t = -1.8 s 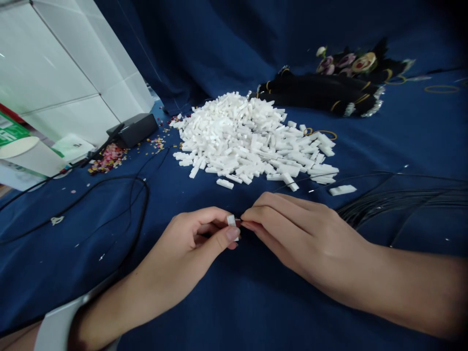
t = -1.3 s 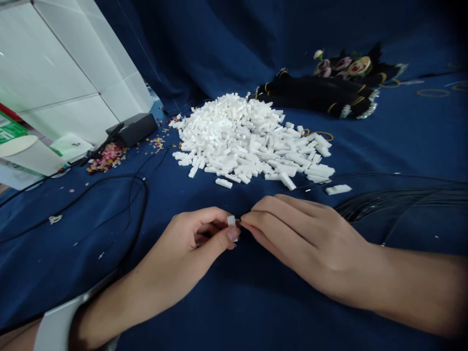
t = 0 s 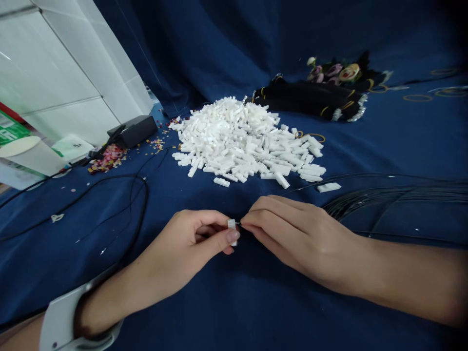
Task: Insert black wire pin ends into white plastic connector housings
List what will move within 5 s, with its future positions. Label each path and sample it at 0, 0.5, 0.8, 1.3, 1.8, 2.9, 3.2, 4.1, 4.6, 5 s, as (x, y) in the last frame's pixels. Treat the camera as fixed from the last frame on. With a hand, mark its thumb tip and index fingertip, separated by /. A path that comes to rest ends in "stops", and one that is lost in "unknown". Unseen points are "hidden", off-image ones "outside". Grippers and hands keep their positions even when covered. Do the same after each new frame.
white plastic connector housing: (233, 230) (237, 240) (226, 215) (218, 205) (225, 216) (226, 218) (226, 218) (222, 210) stops
black wire with pin ends: hidden hidden hidden hidden (354, 195) (322, 190) (320, 191) (300, 185) hidden hidden
left hand: (243, 233)/(243, 242) (247, 242)/(248, 259) (236, 216)/(237, 223) (226, 205)/(227, 210) (234, 216)/(234, 224) (233, 218)/(236, 222) (235, 219)/(236, 223) (230, 207)/(232, 211) (231, 206)/(231, 209) (232, 208)/(230, 206)
right hand: (258, 224)/(247, 230) (256, 231)/(242, 239) (271, 192)/(266, 199) (306, 237)/(309, 247) (247, 204)/(240, 211) (251, 208)/(246, 217) (253, 208)/(248, 217) (302, 178)/(293, 176) (328, 221)/(323, 229) (250, 221)/(250, 228)

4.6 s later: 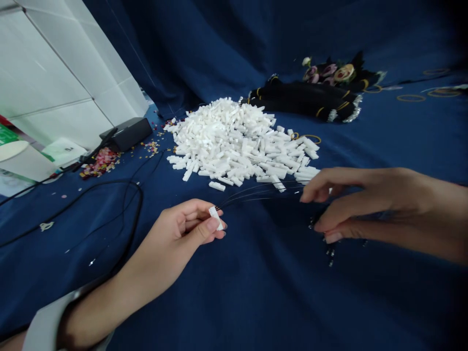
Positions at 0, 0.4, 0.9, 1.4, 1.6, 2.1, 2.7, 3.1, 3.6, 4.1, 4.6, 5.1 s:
black wire with pin ends: hidden (349, 201) (322, 203) (313, 204) (311, 203) (315, 204) hidden hidden hidden hidden hidden hidden
black wire with pin ends: hidden hidden hidden hidden hidden hidden hidden hidden (338, 207) (313, 208) (313, 208) (322, 206)
left hand: (225, 213)/(226, 215) (226, 216)/(224, 213) (224, 214)/(228, 215) (224, 217)/(226, 219) (223, 218)/(225, 219) (228, 225)/(230, 223) (225, 216)/(224, 216) (227, 212)/(226, 216) (224, 212)/(225, 216) (223, 215)/(225, 217) (225, 218)/(226, 218) (225, 222)/(227, 222)
right hand: (324, 228)/(319, 235) (244, 231)/(244, 238) (251, 228)/(226, 228) (247, 222)/(241, 230) (245, 222)/(241, 230) (249, 232)/(238, 239) (318, 208)/(305, 205) (322, 231)/(329, 243) (238, 218)/(238, 228) (241, 219)/(239, 227) (243, 224)/(242, 220) (252, 223)/(244, 220)

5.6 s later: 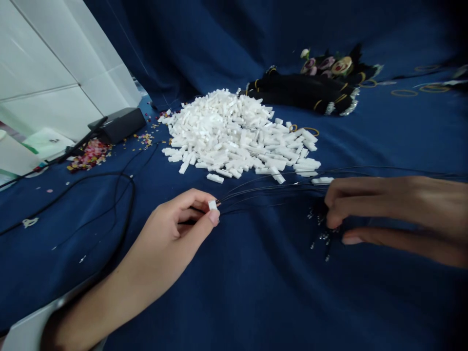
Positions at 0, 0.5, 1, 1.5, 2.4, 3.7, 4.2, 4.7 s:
white plastic connector housing: (214, 209) (216, 210) (214, 208) (215, 210) (215, 212) (217, 226) (210, 216) (200, 201)
black wire with pin ends: hidden hidden (355, 197) (337, 198) (328, 199) (328, 207) (331, 205) (345, 210)
left hand: (221, 210)/(222, 210) (224, 210)/(224, 212) (225, 206)/(222, 206) (225, 207)/(223, 204) (225, 209)/(225, 208) (231, 217)/(231, 217) (221, 209)/(223, 208) (200, 188)/(207, 194)

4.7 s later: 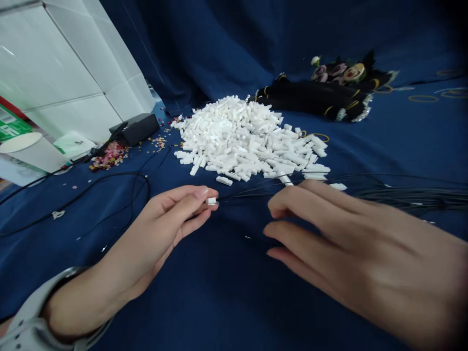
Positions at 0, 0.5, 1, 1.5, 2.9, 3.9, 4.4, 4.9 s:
white plastic connector housing: (211, 201) (218, 212) (225, 227) (224, 229) (212, 211) (216, 212) (230, 229) (231, 230)
black wire with pin ends: (351, 214) (355, 205) (333, 205) (331, 207) hidden hidden hidden hidden
black wire with pin ends: hidden hidden hidden hidden hidden (403, 222) (355, 203) (337, 204)
left hand: (211, 189)/(218, 195) (230, 211)/(230, 203) (232, 217)/(233, 214) (234, 220)/(232, 218) (218, 200)/(213, 205) (226, 209)/(221, 203) (240, 229)/(233, 222) (244, 234)/(237, 223)
right hand: (285, 236)/(283, 240) (272, 212)/(263, 218) (264, 216)/(259, 222) (268, 217)/(258, 223) (331, 180)/(308, 163) (333, 222)/(369, 264) (270, 207)/(264, 218) (269, 239)/(256, 252)

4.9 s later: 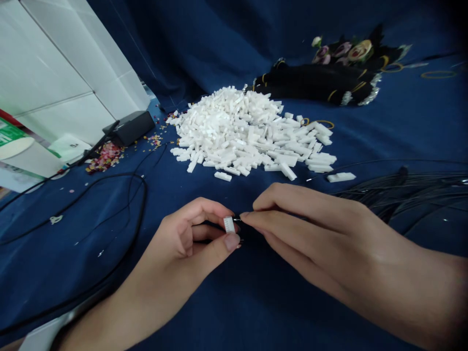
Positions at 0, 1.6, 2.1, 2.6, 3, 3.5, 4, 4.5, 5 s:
black wire with pin ends: hidden hidden (438, 234) (427, 232) (376, 207) (351, 203) (350, 205) (349, 202) (352, 206)
left hand: (244, 232)/(236, 221) (239, 223)/(233, 215) (243, 226)/(235, 219) (243, 229)/(235, 220) (243, 231)/(237, 220) (243, 229)/(235, 220) (244, 232)/(236, 222) (246, 237)/(240, 225) (249, 251)/(240, 234)

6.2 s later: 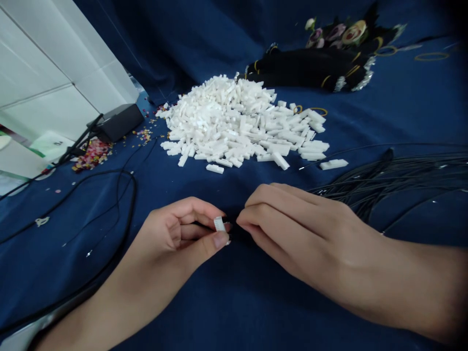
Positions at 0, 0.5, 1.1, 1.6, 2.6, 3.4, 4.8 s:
white plastic connector housing: (220, 228) (222, 231) (211, 220) (213, 217) (216, 218) (218, 221) (210, 212)
left hand: (234, 229)/(227, 222) (237, 248)/(232, 230) (224, 214)/(211, 209) (224, 211)/(216, 207) (226, 216)/(222, 204) (226, 220)/(223, 208) (221, 213)/(216, 199)
right hand: (254, 224)/(252, 234) (259, 228)/(249, 243) (310, 154)/(293, 160) unknown

